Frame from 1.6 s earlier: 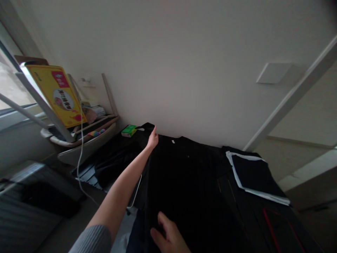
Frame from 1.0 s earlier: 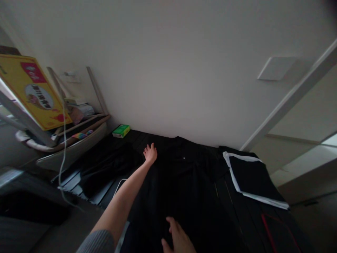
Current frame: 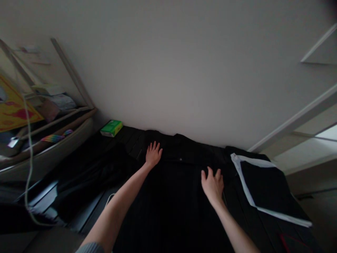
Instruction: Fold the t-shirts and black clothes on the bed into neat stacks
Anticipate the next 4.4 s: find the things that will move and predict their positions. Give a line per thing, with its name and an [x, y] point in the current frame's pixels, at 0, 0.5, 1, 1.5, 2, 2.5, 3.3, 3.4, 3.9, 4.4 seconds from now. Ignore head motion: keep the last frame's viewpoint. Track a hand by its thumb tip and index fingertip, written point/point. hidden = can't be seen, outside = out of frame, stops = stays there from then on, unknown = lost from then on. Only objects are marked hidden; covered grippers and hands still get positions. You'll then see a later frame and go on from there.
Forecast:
black t-shirt: [179, 193] [180, 192] [165, 193] [166, 203] [163, 240] [155, 251] outside outside [166, 203] [173, 201]
left hand: [161, 150]/[160, 144] [171, 194]/[175, 179] [156, 206]/[158, 187] [149, 228]/[154, 209] outside/[145, 247] outside outside outside [149, 193]/[145, 179] [152, 202]/[155, 186]
right hand: [204, 173]/[209, 169] [217, 161]/[220, 160] [161, 133]/[162, 126] [193, 209]/[192, 200] [200, 237]/[197, 221] outside outside outside/[208, 251] [181, 192]/[187, 179] [196, 198]/[193, 187]

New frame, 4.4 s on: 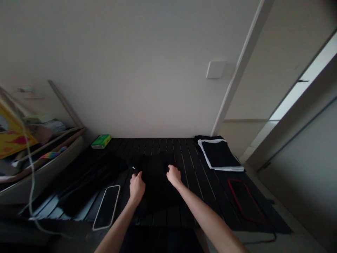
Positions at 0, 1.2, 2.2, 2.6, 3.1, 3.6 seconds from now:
black t-shirt: [155, 179] [220, 157] stops
black t-shirt with small chest logo: [90, 181] [90, 181] [164, 168] [160, 187] [164, 198] [163, 211]
left hand: [139, 181]/[142, 172] [133, 171]/[134, 164] [147, 158]/[147, 162] [147, 159]/[143, 160] [153, 180]/[147, 165] [129, 189]/[134, 186]
right hand: [171, 172]/[169, 167] [178, 175]/[179, 166] [177, 161]/[177, 155] [172, 163]/[170, 153] [174, 160]/[174, 161] [183, 196]/[176, 180]

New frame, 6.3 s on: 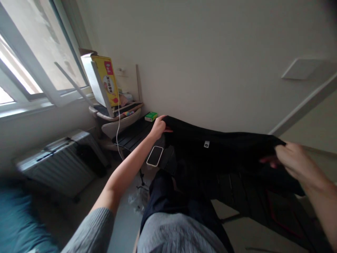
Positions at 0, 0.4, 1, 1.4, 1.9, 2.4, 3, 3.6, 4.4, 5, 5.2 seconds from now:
black t-shirt with small chest logo: [216, 155] [216, 146] [198, 152] [198, 152] [198, 152] [195, 156] [196, 154] [196, 155] [206, 161] stops
left hand: [169, 122]/[173, 117] [173, 123]/[170, 110] [187, 144]/[188, 138] [185, 146]/[186, 141] [175, 152]/[178, 144] [169, 151]/[173, 144] [169, 138]/[171, 136] [166, 133]/[165, 132] [201, 136]/[205, 134] [182, 148]/[186, 147] [182, 149]/[187, 146]
right hand: [274, 148]/[264, 148] [292, 150]/[294, 136] [207, 162]/[209, 158] [207, 163]/[209, 157] [223, 173]/[217, 162] [222, 200]/[204, 179] [228, 183]/[223, 185] [166, 169]/[163, 165] [179, 173]/[176, 163] [169, 166]/[167, 165] [173, 170]/[172, 171]

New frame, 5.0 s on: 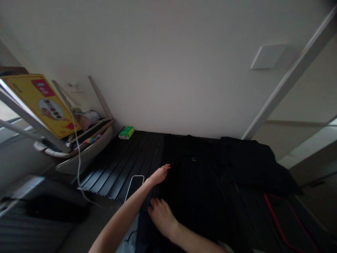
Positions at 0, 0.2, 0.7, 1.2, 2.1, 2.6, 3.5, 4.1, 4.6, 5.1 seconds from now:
black t-shirt with small chest logo: [195, 188] [195, 191] [196, 194] [196, 199] [195, 192] [199, 179] [181, 179] [180, 195] [180, 195] [182, 205]
left hand: [166, 172]/[172, 169] [167, 173]/[172, 167] [163, 193]/[167, 177] [162, 207]/[164, 180] [178, 201]/[179, 189] [185, 178]/[183, 166] [181, 175]/[178, 165] [168, 201]/[173, 191] [152, 217]/[168, 206] unknown
right hand: [153, 211]/[150, 210] [158, 218]/[158, 220] [159, 219]/[155, 218] [152, 220]/[150, 220] [193, 204]/[189, 205] [216, 157]/[218, 156] [190, 170]/[187, 162] outside/[188, 250] [214, 232]/[194, 222] [217, 241]/[203, 225]

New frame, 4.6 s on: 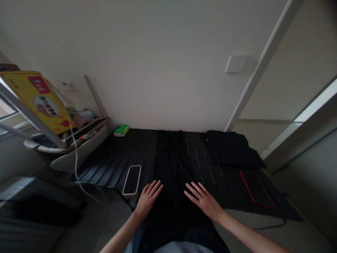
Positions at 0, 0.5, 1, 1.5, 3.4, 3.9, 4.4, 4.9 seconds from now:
black t-shirt with small chest logo: [173, 176] [175, 182] [172, 164] [170, 167] [215, 140] [164, 127] hidden hidden
stack of folded white and black t-shirts: hidden hidden hidden hidden hidden [172, 146] [109, 153] [109, 153]
right hand: [202, 200]/[185, 193] [203, 203]/[193, 195] [184, 145]/[187, 142] [179, 165]/[181, 156] [215, 135]/[220, 137] [167, 121]/[170, 125] [156, 126]/[156, 129] [183, 164]/[182, 162]

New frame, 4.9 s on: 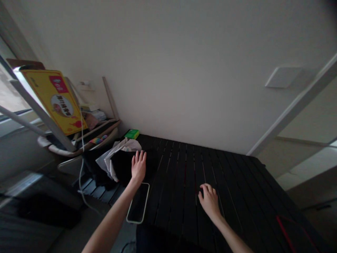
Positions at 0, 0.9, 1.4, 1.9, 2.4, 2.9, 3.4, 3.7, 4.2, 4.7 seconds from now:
black t-shirt with white logo: [132, 166] [209, 178] [206, 185] [204, 180] [205, 182] [218, 199] [210, 194] [233, 209] [215, 197] [218, 206]
left hand: [144, 165]/[148, 154] [180, 159]/[179, 149] [180, 184]/[184, 171] [175, 166]/[175, 169] [198, 191]/[199, 198] [195, 199]/[193, 184] [170, 164]/[170, 163] [185, 179]/[183, 176] [161, 176]/[167, 174] unknown
right hand: [201, 192]/[199, 189] [211, 179]/[208, 174] [213, 176]/[208, 175] [209, 184]/[210, 181] [213, 188]/[209, 186] [224, 183]/[218, 181] [230, 179]/[223, 172] [237, 198]/[234, 196] [237, 183]/[237, 180] [243, 202]/[237, 198]

